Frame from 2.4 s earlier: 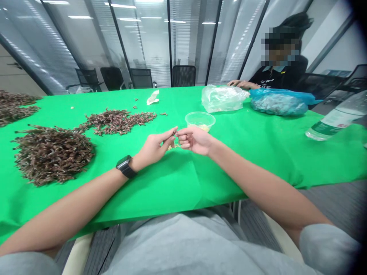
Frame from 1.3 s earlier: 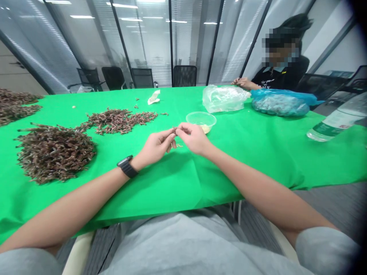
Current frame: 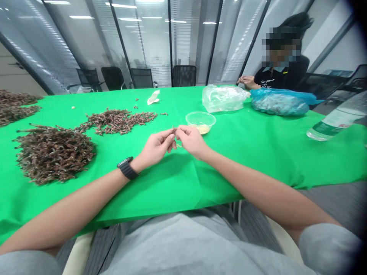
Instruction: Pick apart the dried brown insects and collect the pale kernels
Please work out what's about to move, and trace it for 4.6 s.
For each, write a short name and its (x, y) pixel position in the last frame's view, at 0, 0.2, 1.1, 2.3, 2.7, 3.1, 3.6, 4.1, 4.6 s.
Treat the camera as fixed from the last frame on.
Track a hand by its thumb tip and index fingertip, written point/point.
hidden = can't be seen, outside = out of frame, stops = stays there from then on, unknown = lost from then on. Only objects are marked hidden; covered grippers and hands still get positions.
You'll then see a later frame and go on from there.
left hand: (177, 136)/(181, 138) (176, 140)/(179, 138) (178, 137)/(181, 142) (175, 136)/(178, 128) (175, 139)/(177, 128) (174, 141)/(179, 129) (177, 136)/(181, 136) (176, 138)/(180, 136) (175, 139)/(179, 130)
right hand: (176, 132)/(181, 139) (176, 134)/(181, 137) (177, 137)/(183, 143) (176, 132)/(177, 142) (176, 134)/(178, 141) (178, 134)/(184, 137) (177, 136)/(183, 142) (176, 136)/(176, 146) (178, 135)/(182, 138)

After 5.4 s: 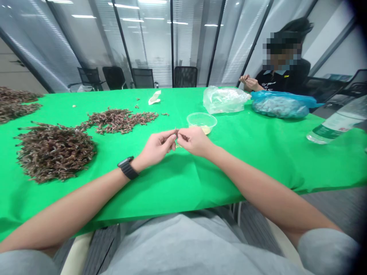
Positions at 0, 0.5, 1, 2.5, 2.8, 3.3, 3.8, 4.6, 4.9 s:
left hand: (178, 137)/(182, 135) (178, 138)/(181, 134) (178, 136)/(180, 130) (177, 137)/(180, 133) (177, 136)/(179, 133) (178, 139)/(177, 147) (177, 135)/(178, 131) stops
right hand: (179, 137)/(184, 143) (178, 137)/(182, 143) (180, 133)/(184, 139) (180, 135)/(182, 140) (178, 137)/(181, 142) (176, 142)/(179, 143) (176, 133)/(179, 139) (175, 132)/(178, 134) (173, 133)/(179, 134)

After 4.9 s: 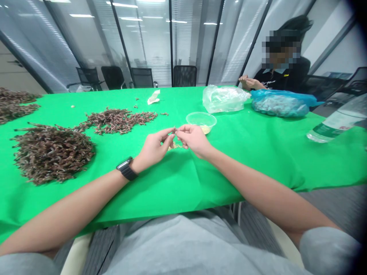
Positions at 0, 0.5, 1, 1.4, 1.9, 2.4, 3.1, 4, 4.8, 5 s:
dried brown insect: (174, 131) (174, 132) (172, 133) (171, 135) stops
left hand: (176, 137)/(177, 131) (177, 135)/(178, 133) (175, 132)/(175, 139) (173, 133)/(172, 139) (172, 137)/(169, 141) (173, 135)/(169, 140) (172, 134)/(169, 144) stops
right hand: (172, 133)/(178, 134) (176, 135)/(178, 136) (177, 132)/(177, 133) (174, 133)/(173, 130) (173, 136)/(171, 139) (171, 140)/(173, 144) (171, 142)/(174, 149) (172, 138)/(174, 141) stops

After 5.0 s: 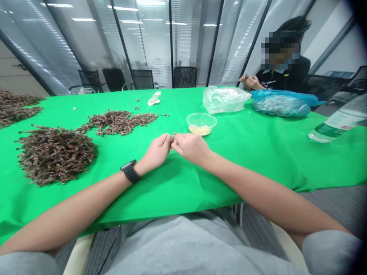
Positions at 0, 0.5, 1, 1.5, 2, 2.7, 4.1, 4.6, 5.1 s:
left hand: (175, 135)/(169, 147) (175, 136)/(170, 146) (174, 134)/(170, 144) (173, 133)/(170, 143) (172, 134)/(169, 143) (173, 135)/(169, 143) (176, 136)/(174, 141) (100, 141)/(105, 136) (29, 154)/(29, 153)
right hand: (174, 140)/(176, 142) (174, 141)/(176, 145) (174, 139)/(182, 148) (174, 140)/(181, 149) (175, 140)/(182, 149) (174, 143)/(175, 151) (179, 136)/(182, 143) (181, 134)/(182, 141) (179, 137)/(180, 144)

